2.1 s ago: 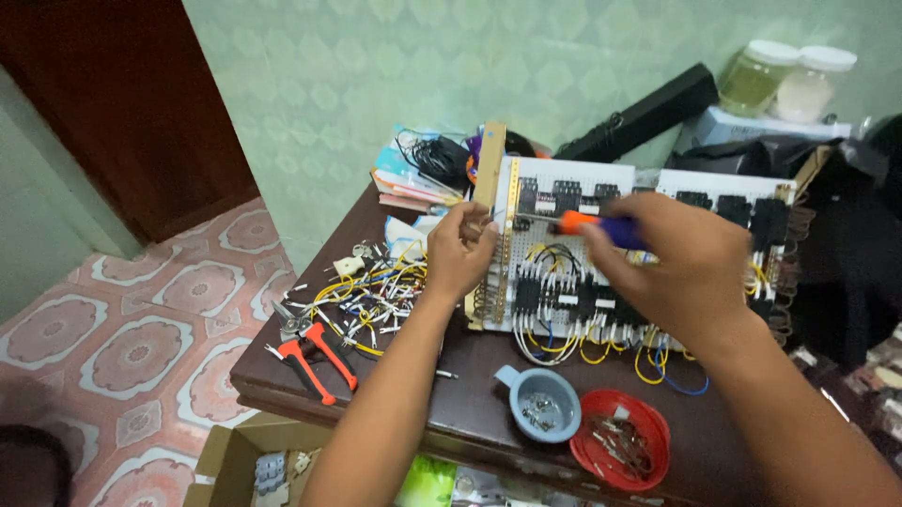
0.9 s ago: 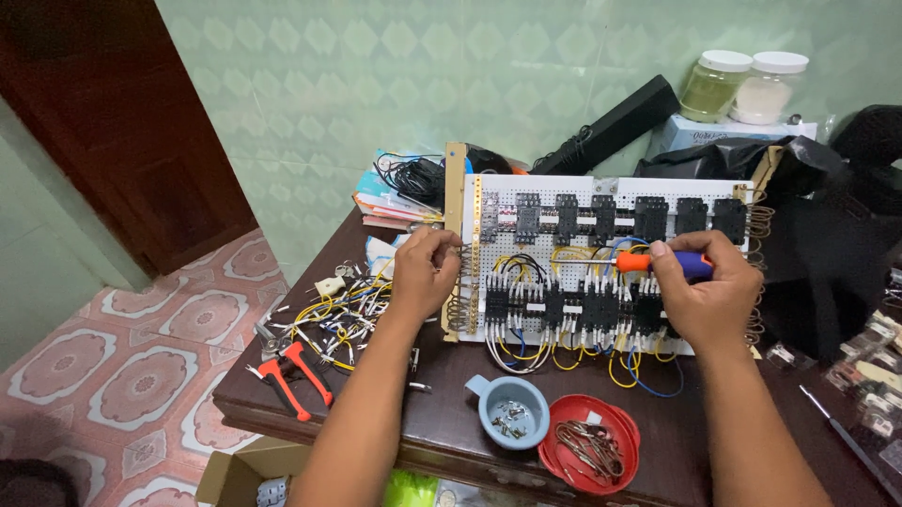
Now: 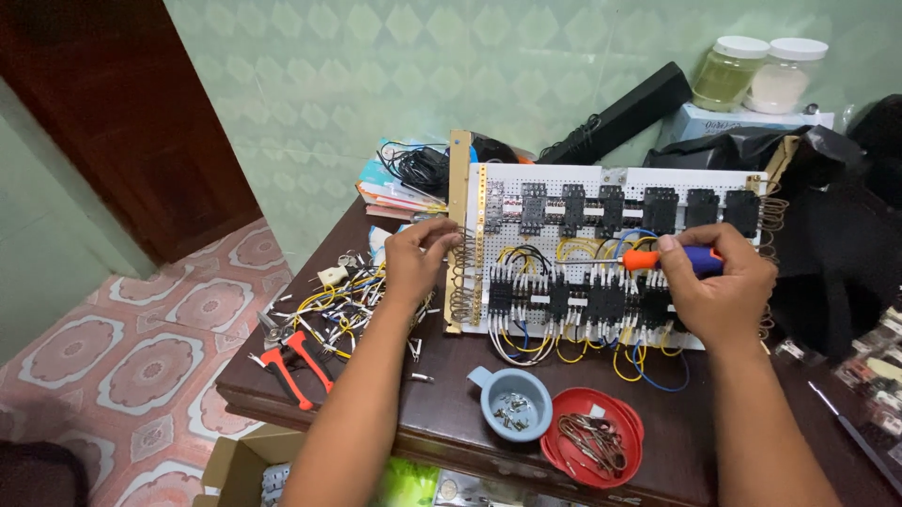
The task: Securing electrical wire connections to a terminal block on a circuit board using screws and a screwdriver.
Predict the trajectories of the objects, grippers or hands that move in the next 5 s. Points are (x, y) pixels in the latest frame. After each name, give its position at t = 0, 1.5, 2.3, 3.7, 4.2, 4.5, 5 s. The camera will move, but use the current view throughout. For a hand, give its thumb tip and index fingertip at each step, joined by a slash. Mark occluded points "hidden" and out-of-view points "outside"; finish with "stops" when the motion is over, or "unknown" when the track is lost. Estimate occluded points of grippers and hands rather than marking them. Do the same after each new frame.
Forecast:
orange and blue screwdriver: (641, 261) (669, 252) (669, 254) (559, 343) (546, 349) (545, 352) (556, 347)
left hand: (458, 236)/(455, 227) (567, 409)/(562, 416) (577, 405)/(571, 414) (486, 311)/(482, 308) (481, 317)/(479, 299) (482, 312)/(484, 303) (505, 345)/(500, 327)
right hand: (668, 241)/(678, 247) (699, 229)/(709, 241) (698, 231)/(707, 242) (564, 322)/(571, 313) (549, 325)/(558, 319) (548, 327)/(557, 322) (563, 323)/(571, 316)

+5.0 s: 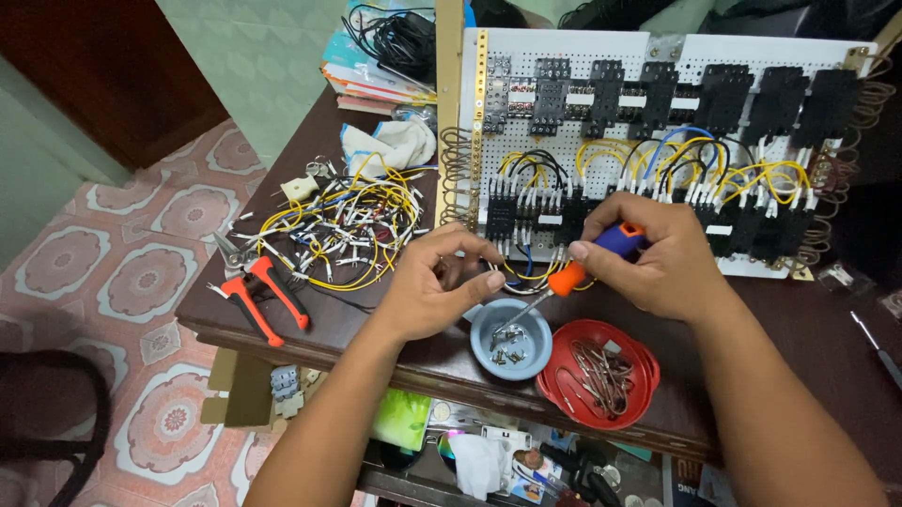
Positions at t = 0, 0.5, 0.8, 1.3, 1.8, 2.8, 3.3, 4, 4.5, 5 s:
orange and blue screwdriver: (567, 279) (599, 255) (604, 256) (600, 256) (596, 260) (475, 129) (470, 124) (467, 121) (462, 131) (470, 137)
small metal screw: (498, 331) (507, 311) (507, 315) (503, 313) (502, 306) (456, 135) hidden hidden hidden hidden
left hand: (504, 278)/(498, 254) (512, 334)/(510, 310) (515, 332)/(506, 315) (513, 329)/(498, 315) (507, 329)/(496, 311) (468, 146)/(464, 133) (470, 146)/(468, 131) (470, 143)/(465, 131) (413, 118)/(431, 111) (395, 114)/(402, 94)
right hand: (578, 250)/(589, 240) (618, 221)/(632, 221) (625, 218)/(638, 218) (619, 221)/(631, 220) (615, 227)/(628, 221) (477, 129)/(490, 119) (470, 123)/(476, 110) (474, 124)/(471, 101) (473, 135)/(474, 119) (475, 144)/(503, 139)

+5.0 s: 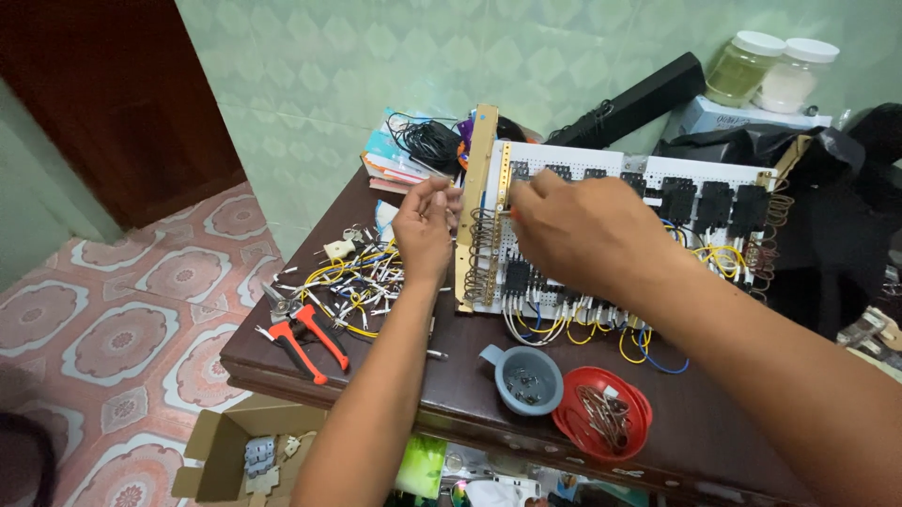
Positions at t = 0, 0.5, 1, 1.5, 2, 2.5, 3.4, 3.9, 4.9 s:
thin blue wire: (475, 208) (480, 201) (480, 197) (487, 195) (486, 193) (489, 192) (486, 192) stops
left hand: (439, 195)/(446, 181) (474, 188)/(464, 178) (482, 197)/(470, 192) (481, 197)/(473, 207) stops
right hand: (519, 219)/(535, 217) (517, 218)/(519, 209) (511, 219)/(511, 206) (536, 224)/(510, 214) (526, 225)/(524, 216) (502, 240)/(527, 212) (517, 223)/(523, 213) (506, 221)/(524, 202) (526, 223)/(510, 204)

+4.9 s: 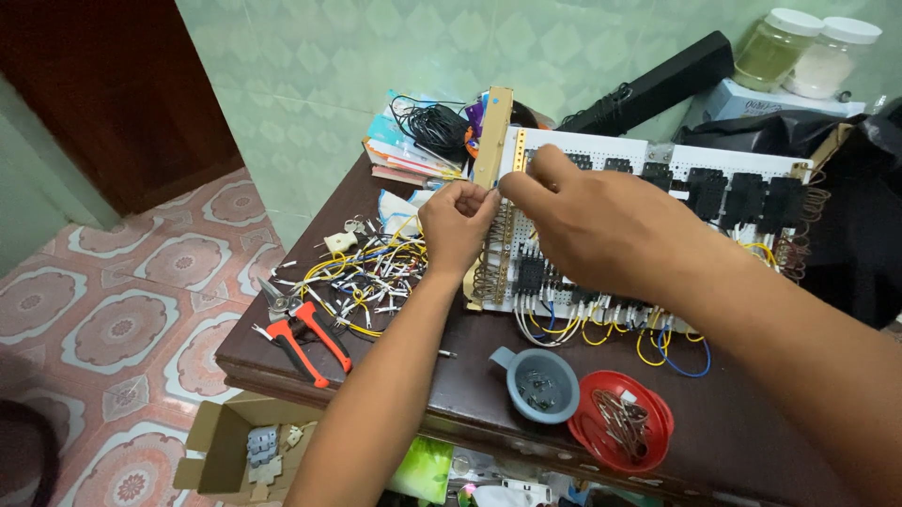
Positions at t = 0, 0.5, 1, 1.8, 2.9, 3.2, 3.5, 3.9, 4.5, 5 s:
left hand: (494, 193)/(490, 203) (498, 191)/(490, 202) (499, 190)/(489, 203) (499, 189)/(489, 203) (498, 190)/(490, 204) (500, 189)/(491, 203) (497, 192)/(490, 204) (501, 197)/(495, 183) (502, 198)/(500, 181) (504, 196)/(502, 187)
right hand: (548, 219)/(531, 199) (551, 214)/(522, 187) (514, 218)/(525, 177) (556, 220)/(523, 172) (524, 220)/(545, 185) (528, 216)/(537, 183) (547, 217)/(541, 211) (559, 228)/(531, 222) (549, 209)/(546, 217) (532, 213)/(553, 203)

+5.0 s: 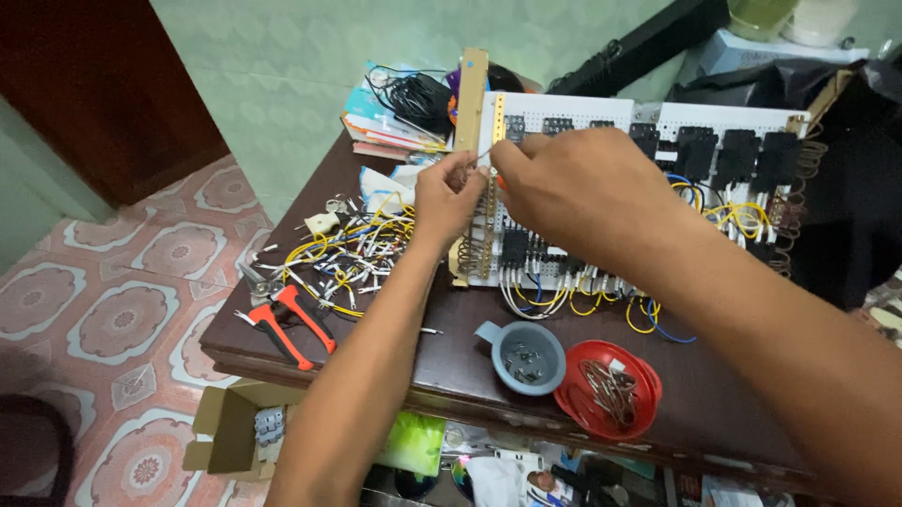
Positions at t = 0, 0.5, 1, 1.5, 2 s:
orange and blue screwdriver: (502, 182) (597, 284) (572, 304) (571, 302) (606, 280)
left hand: (484, 167)/(482, 158) (490, 166)/(478, 144) (533, 189)/(532, 189) (550, 227)/(549, 228) (531, 356)/(544, 341)
right hand: (506, 184)/(527, 173) (612, 256)/(614, 253) (569, 276)/(579, 277) (569, 270)/(580, 271) (613, 241)/(617, 250)

